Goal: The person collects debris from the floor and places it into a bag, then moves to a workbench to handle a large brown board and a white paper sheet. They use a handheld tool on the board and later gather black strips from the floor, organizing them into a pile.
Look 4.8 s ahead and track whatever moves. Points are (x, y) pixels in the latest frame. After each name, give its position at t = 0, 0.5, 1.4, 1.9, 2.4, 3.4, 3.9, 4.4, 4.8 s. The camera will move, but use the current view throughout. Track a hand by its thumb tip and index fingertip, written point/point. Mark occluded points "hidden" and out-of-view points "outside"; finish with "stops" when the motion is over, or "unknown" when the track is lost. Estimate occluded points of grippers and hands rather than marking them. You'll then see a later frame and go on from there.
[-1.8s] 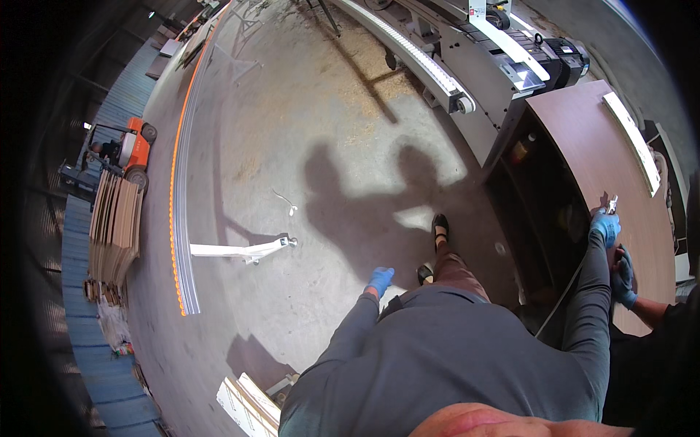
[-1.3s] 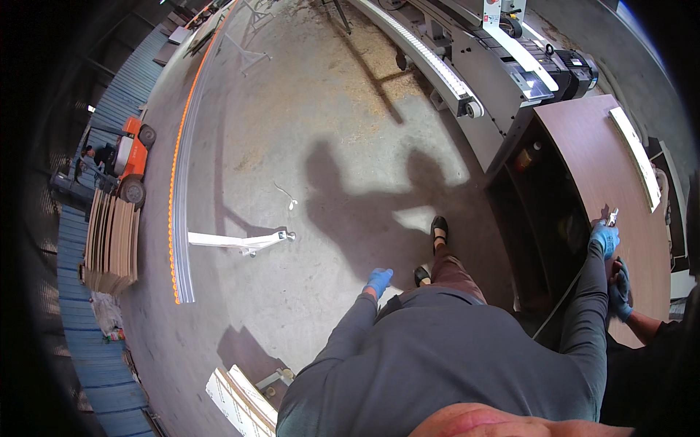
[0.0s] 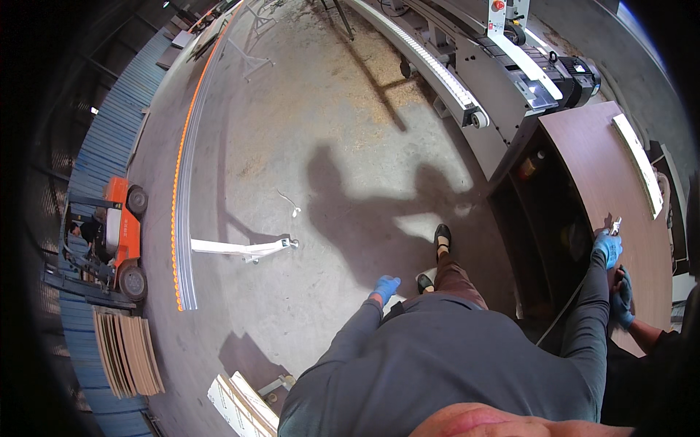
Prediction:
metal air blow gun with hose: (615, 227) (615, 229) (614, 227) (615, 228) (634, 230) (633, 239) (633, 239) hidden hidden
left hand: (401, 278)/(395, 278) (401, 278)/(399, 281) (404, 279)/(398, 280) (406, 281)/(400, 280) (412, 262)/(407, 264) (405, 212)/(404, 217) (329, 179)/(330, 186) (313, 144)/(316, 151) (305, 123)/(305, 129)
right hand: (609, 227)/(614, 239) (608, 227)/(613, 239) (607, 227)/(612, 238) (608, 226)/(613, 238) (627, 229)/(627, 241) (597, 158)/(608, 153) (417, 143)/(422, 147) (393, 106)/(402, 112) (351, 66)/(359, 70)

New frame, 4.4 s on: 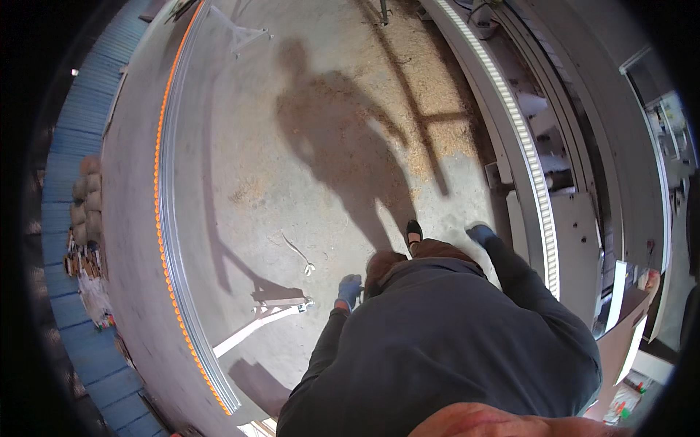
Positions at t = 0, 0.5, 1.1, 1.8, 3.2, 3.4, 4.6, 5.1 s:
left hand: (358, 274)/(360, 277) (338, 217)/(337, 225) (311, 65)/(312, 70) (282, 44)/(281, 48) outside outside outside outside
right hand: (465, 231)/(470, 233) (414, 131)/(423, 137) (407, 99)/(411, 103) (344, 4)/(352, 8) outside outside outside outside

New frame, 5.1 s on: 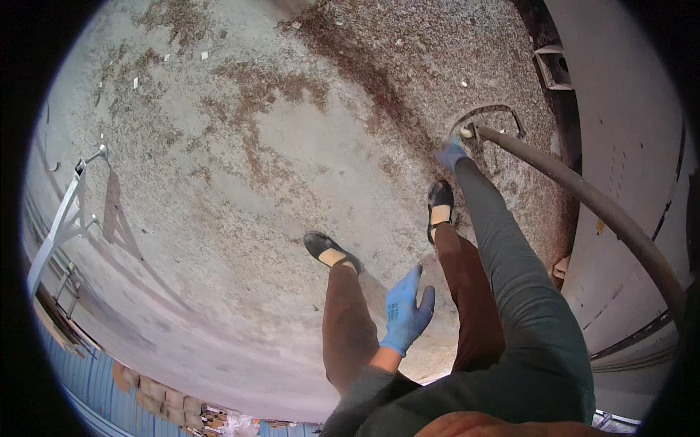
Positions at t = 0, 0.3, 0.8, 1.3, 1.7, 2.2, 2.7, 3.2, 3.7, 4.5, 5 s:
left hand: (430, 287)/(420, 267) (421, 283)/(409, 266) (297, 315)/(311, 297) (90, 333)/(102, 302) unknown
right hand: (431, 152)/(445, 142) (423, 153)/(442, 140) (341, 352)/(347, 287) outside/(137, 419) unknown

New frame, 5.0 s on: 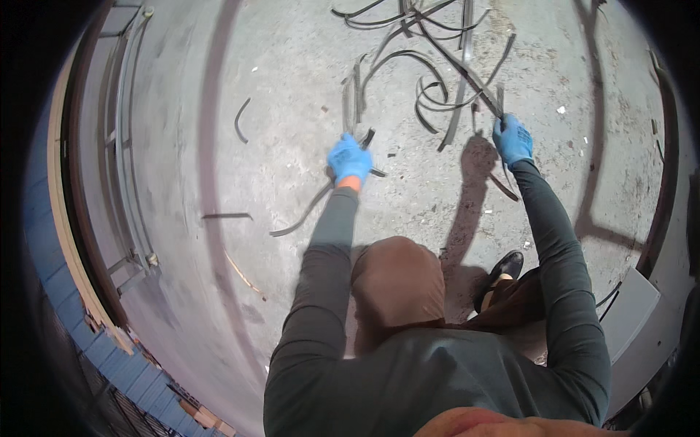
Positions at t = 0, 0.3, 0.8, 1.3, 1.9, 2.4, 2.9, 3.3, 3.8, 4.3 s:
bent black edge strip: (305, 215) (400, 212) (366, 221) (383, 212) (389, 216) (381, 216) (380, 210) (379, 209) hidden hidden
bunch of black edge strips: (410, 93) (411, 126) (413, 137) (418, 139) (424, 134) (416, 137) (410, 143) (410, 148) (396, 141) (412, 130)
short straight black strip: (226, 215) (226, 215) (229, 214) (240, 242) (248, 264) (224, 186) (275, 93) (334, 121) hidden hidden
tan edge strip: (244, 277) (244, 277) (244, 277) (240, 267) (247, 267) (217, 181) (269, 100) (324, 107) (367, 109) (366, 100)
short curved black strip: (237, 120) (237, 120) (237, 120) (237, 120) (237, 120) (237, 120) (259, 111) hidden hidden hidden
left hand: (368, 150)/(348, 142) (411, 157)/(384, 141) (267, 203)/(253, 207) (260, 272)/(251, 281) (267, 285)/(252, 295) (232, 204)/(236, 209) (264, 140)/(261, 146) (326, 143)/(324, 146) (391, 153)/(384, 144) (424, 155)/(425, 146)
right hand: (497, 119)/(502, 125) (423, 131)/(428, 133) (430, 146)/(439, 148) (437, 145)/(445, 147) (446, 142)/(454, 145) (436, 150)/(442, 150) (426, 152)/(434, 154) (431, 146)/(437, 151) (471, 107)/(492, 106) (406, 140)/(427, 122)

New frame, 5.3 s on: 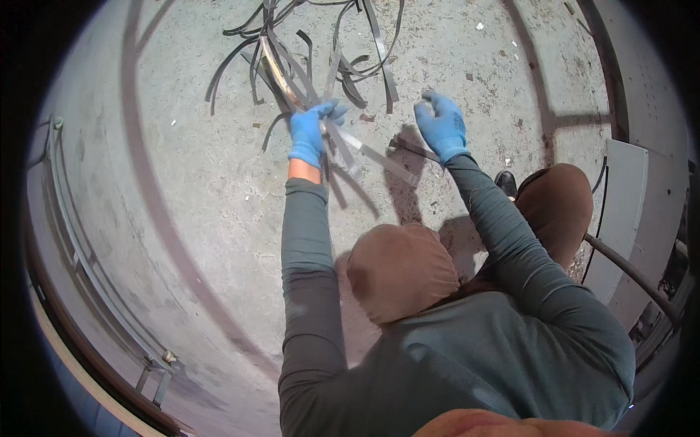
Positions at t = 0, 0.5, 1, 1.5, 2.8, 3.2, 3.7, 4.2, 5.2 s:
bunch of black edge strips: (314, 109) (310, 114) (300, 125) (309, 128) (324, 60) (338, 69) (343, 66) (387, 70) (417, 56)
tan edge strip: (279, 76) (282, 84) (266, 97) (268, 104) (284, 5) (301, 8) (318, 13) hidden hidden
short black edge strip: (416, 149) (398, 140) (351, 69) (337, 65) hidden hidden hidden hidden hidden
long curved black strip: hidden hidden hidden hidden (601, 185) (601, 185) (597, 187) (597, 141) (598, 54)
left hand: (327, 105)/(333, 101) (331, 113)/(334, 113) (322, 130)/(320, 128) (327, 131)/(328, 131) (326, 43)/(331, 38) (331, 47)/(336, 46) (342, 46)/(343, 48) (392, 54)/(387, 54) (437, 68)/(406, 59)
right hand: (418, 105)/(425, 96) (423, 155)/(427, 152) (363, 80)/(394, 71) (352, 82)/(368, 57) (487, 40)/(474, 23) (570, 169)/(577, 177) (565, 198)/(563, 205) (577, 165)/(579, 166) (603, 75)/(601, 79)

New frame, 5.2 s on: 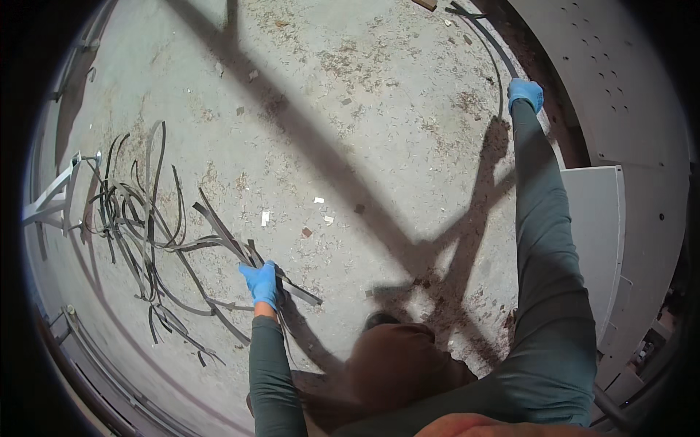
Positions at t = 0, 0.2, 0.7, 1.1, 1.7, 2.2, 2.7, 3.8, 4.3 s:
bunch of black edge strips: (249, 259) (249, 260) (251, 262) (250, 265) (253, 262) (251, 262) (252, 263) (255, 246) (181, 280)
long curved black strip: (498, 49) (516, 57) (468, 33) (507, 41) (517, 146) (508, 53) (475, 54) (290, 188) (224, 220)
left hand: (269, 263)/(245, 264) (269, 264)/(243, 264) (271, 266)/(244, 266) (268, 270)/(241, 265) (270, 268)/(245, 265) (268, 269)/(242, 264) (270, 269)/(245, 266) (276, 261)/(257, 255) (191, 287)/(176, 275)
right hand: (517, 81)/(519, 88) (518, 81)/(517, 86) (485, 67)/(489, 67) (516, 64)/(522, 64) (527, 219)/(531, 209) (511, 83)/(517, 88) (478, 81)/(479, 78) (359, 245)/(359, 243) (302, 269)/(304, 267)

